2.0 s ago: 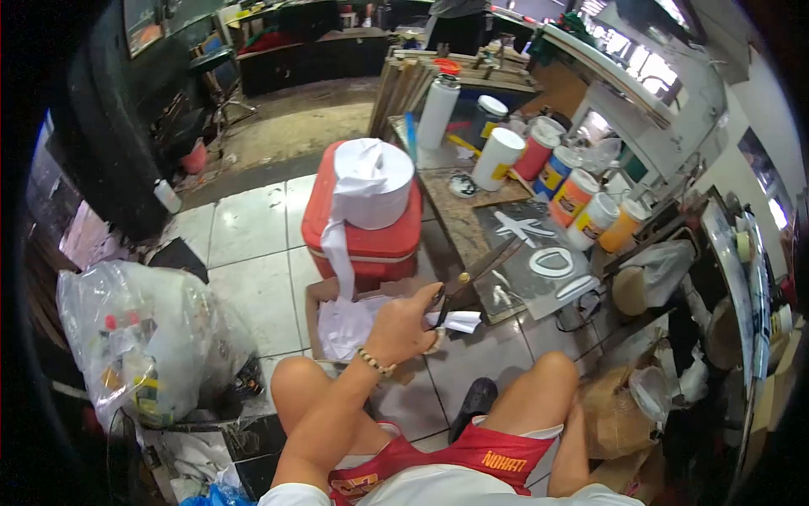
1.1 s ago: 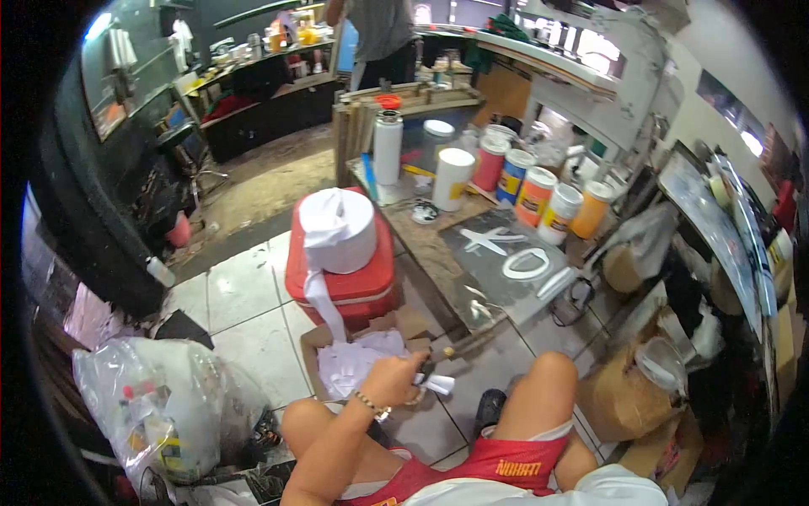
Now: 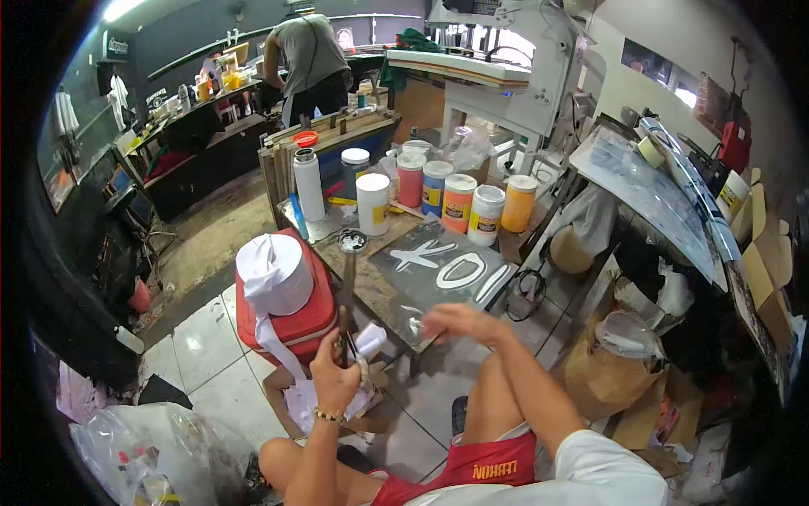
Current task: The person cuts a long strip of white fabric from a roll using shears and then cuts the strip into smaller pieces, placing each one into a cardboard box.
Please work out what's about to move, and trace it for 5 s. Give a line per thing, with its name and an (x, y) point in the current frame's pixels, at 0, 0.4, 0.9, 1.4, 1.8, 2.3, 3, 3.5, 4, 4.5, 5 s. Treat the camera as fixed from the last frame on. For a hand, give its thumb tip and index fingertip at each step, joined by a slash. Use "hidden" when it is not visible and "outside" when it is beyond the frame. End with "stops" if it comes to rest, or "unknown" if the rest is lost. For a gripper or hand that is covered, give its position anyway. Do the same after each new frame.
large metal shears: (346, 310) (333, 324) (352, 321) (357, 347) (422, 363) (378, 344) (367, 338) (379, 347) (386, 347) (386, 351) (380, 346)
long white fabric strip: (303, 379) (304, 367) (314, 364) (345, 338) (364, 341) (353, 341) (348, 336) (351, 346) (361, 342) (360, 345) (348, 353)
left hand: (359, 357)/(340, 330) (349, 361)/(325, 338) (358, 360)/(340, 331) (377, 372)/(362, 346) (426, 405)/(427, 383) (393, 381)/(389, 354) (383, 380)/(376, 347) (391, 385)/(386, 357) (394, 389)/(389, 357) (397, 392)/(392, 356) (393, 387)/(391, 355)
right hand: (434, 316)/(426, 321) (358, 361)/(347, 348) (361, 345)/(358, 340) (391, 285)/(389, 282) (415, 269)/(413, 265) (406, 285)/(403, 279) (409, 291)/(403, 280) (415, 301)/(400, 298) (397, 311)/(397, 316) (388, 317)/(392, 321) (380, 319)/(373, 324)

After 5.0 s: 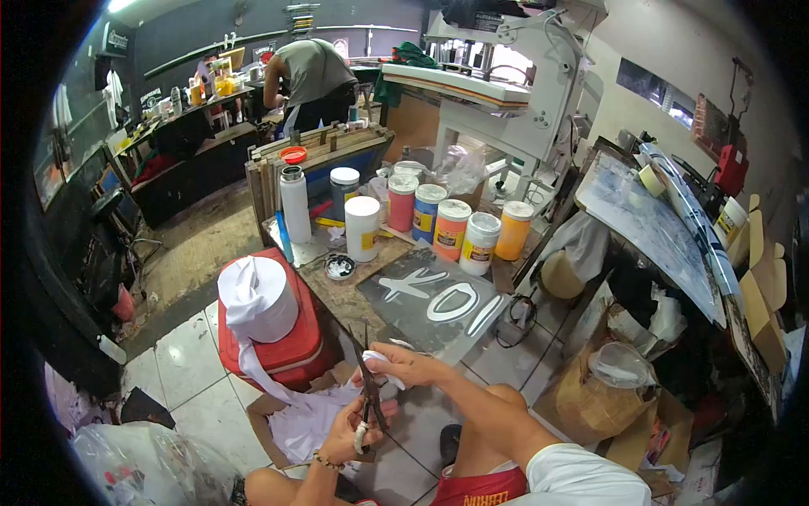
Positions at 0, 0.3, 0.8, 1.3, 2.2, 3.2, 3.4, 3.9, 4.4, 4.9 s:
large metal shears: (369, 386) (372, 382) (367, 382) (306, 362) (259, 357) (372, 382) (371, 385) (382, 393) (377, 389) (373, 387)
long white fabric strip: (336, 395) (342, 390) (334, 397) (286, 396) (332, 398) (337, 384) (333, 381) (348, 381) (349, 395) (340, 390)
left hand: (383, 429)/(380, 394) (384, 428)/(381, 394) (379, 423)/(375, 393) (343, 393)/(314, 371) (273, 393)/(258, 375) (390, 428)/(386, 390) (391, 429)/(381, 392) (398, 437)/(390, 400) (391, 432)/(386, 399) (390, 431)/(382, 396)
right hand: (369, 361)/(362, 364) (372, 347)/(362, 359) (367, 358)/(359, 368) (344, 379)/(331, 380) (360, 363)/(349, 355) (397, 334)/(395, 315) (403, 338)/(393, 322) (385, 356)/(375, 346) (380, 354)/(364, 355) (372, 359)/(354, 363)

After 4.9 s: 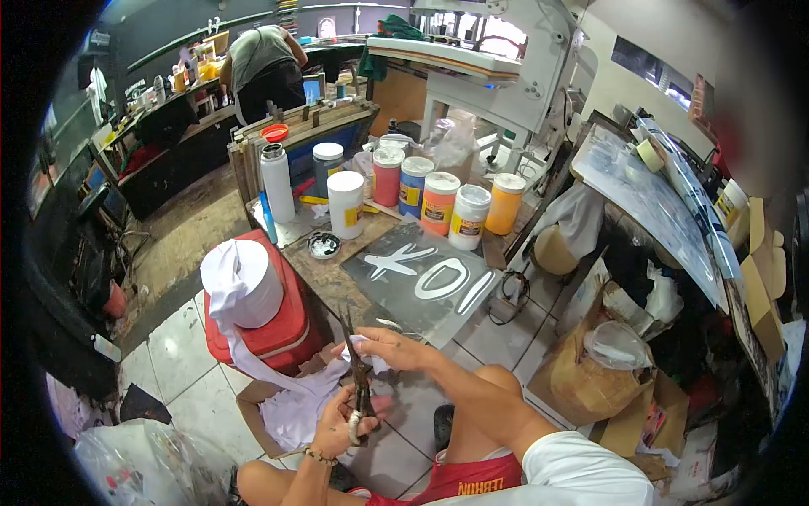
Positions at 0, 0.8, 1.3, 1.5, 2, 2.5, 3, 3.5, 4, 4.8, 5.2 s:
large metal shears: (358, 372) (300, 351) (245, 361) (297, 369) (356, 372) (359, 380) (361, 378) (357, 368) (359, 374) (295, 358) (258, 360)
long white fabric strip: (324, 377) (269, 378) (315, 388) (338, 370) (325, 377) (330, 370) (325, 378) (319, 375) (318, 378) (279, 374) (312, 388)
left hand: (377, 418)/(368, 381) (324, 388)/(300, 360) (261, 394)/(245, 376) (318, 409)/(308, 371) (369, 412)/(369, 378) (376, 424)/(365, 382) (376, 431)/(371, 378) (369, 411)/(373, 383) (376, 419)/(369, 384) (331, 383)/(307, 363) (267, 396)/(252, 372)
right hand: (355, 343)/(338, 347) (331, 381)/(330, 395) (348, 340)/(341, 331) (364, 312)/(358, 301) (387, 320)/(382, 304) (371, 333)/(366, 335) (365, 356)/(351, 358) (359, 345)/(345, 351) (359, 345)/(344, 351) (326, 376)/(322, 384) (336, 363)/(329, 333)

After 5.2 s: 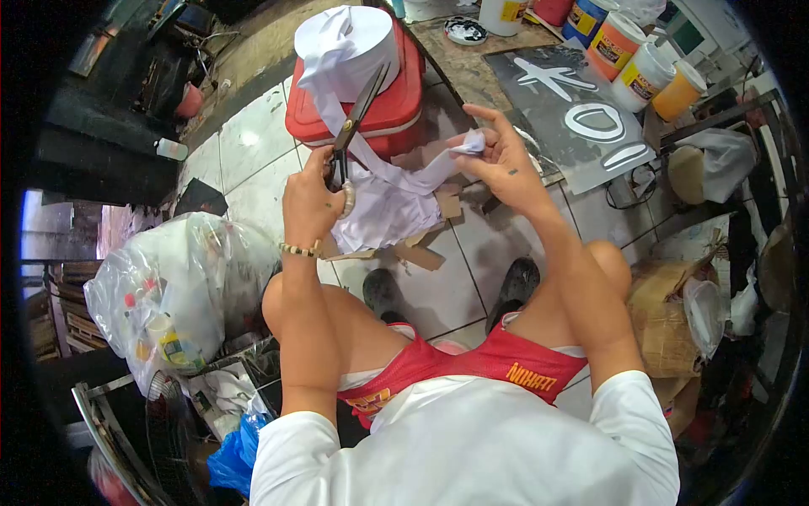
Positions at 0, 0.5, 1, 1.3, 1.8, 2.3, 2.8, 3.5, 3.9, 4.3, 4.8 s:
large metal shears: (346, 134) (384, 130) (503, 206) (477, 181) (492, 194) (492, 194) (483, 178) (477, 180) (420, 149) (382, 114) (353, 128)
long white fabric strip: (412, 182) (436, 171) (443, 162) (432, 160) (448, 159) (445, 172) (434, 167) (422, 164) (380, 150) (347, 145) (418, 162)
left hand: (344, 182)/(333, 148) (409, 192)/(394, 150) (494, 272)/(511, 227) (486, 243)/(490, 193) (484, 264)/(492, 208) (486, 266)/(500, 202) (480, 259)/(494, 195) (482, 246)/(485, 189) (454, 197)/(431, 150) (392, 176)/(370, 139) (361, 185)/(349, 151)
right hand: (459, 156)/(460, 116) (513, 113)/(524, 112) (540, 103)/(556, 112) (542, 124)/(552, 113) (526, 132)/(516, 136) (516, 149)/(507, 151) (499, 143)/(478, 150) (490, 146)/(468, 149) (462, 160)/(449, 161) (438, 169)/(433, 145) (494, 120)/(504, 100)

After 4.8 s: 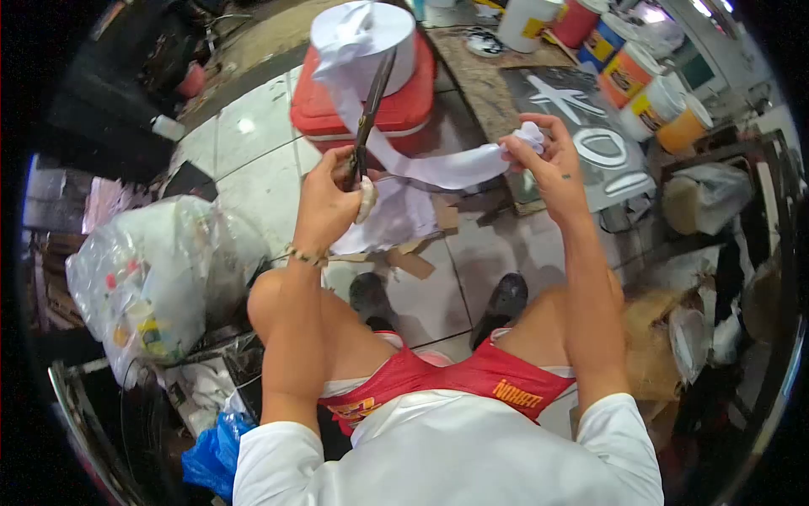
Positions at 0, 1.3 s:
large metal shears: (365, 126) (507, 215)
long white fabric strip: (430, 170) (482, 156)
left hand: (367, 187)/(358, 149) (496, 280)/(508, 225)
right hand: (512, 137)/(522, 117) (567, 175)/(551, 170)

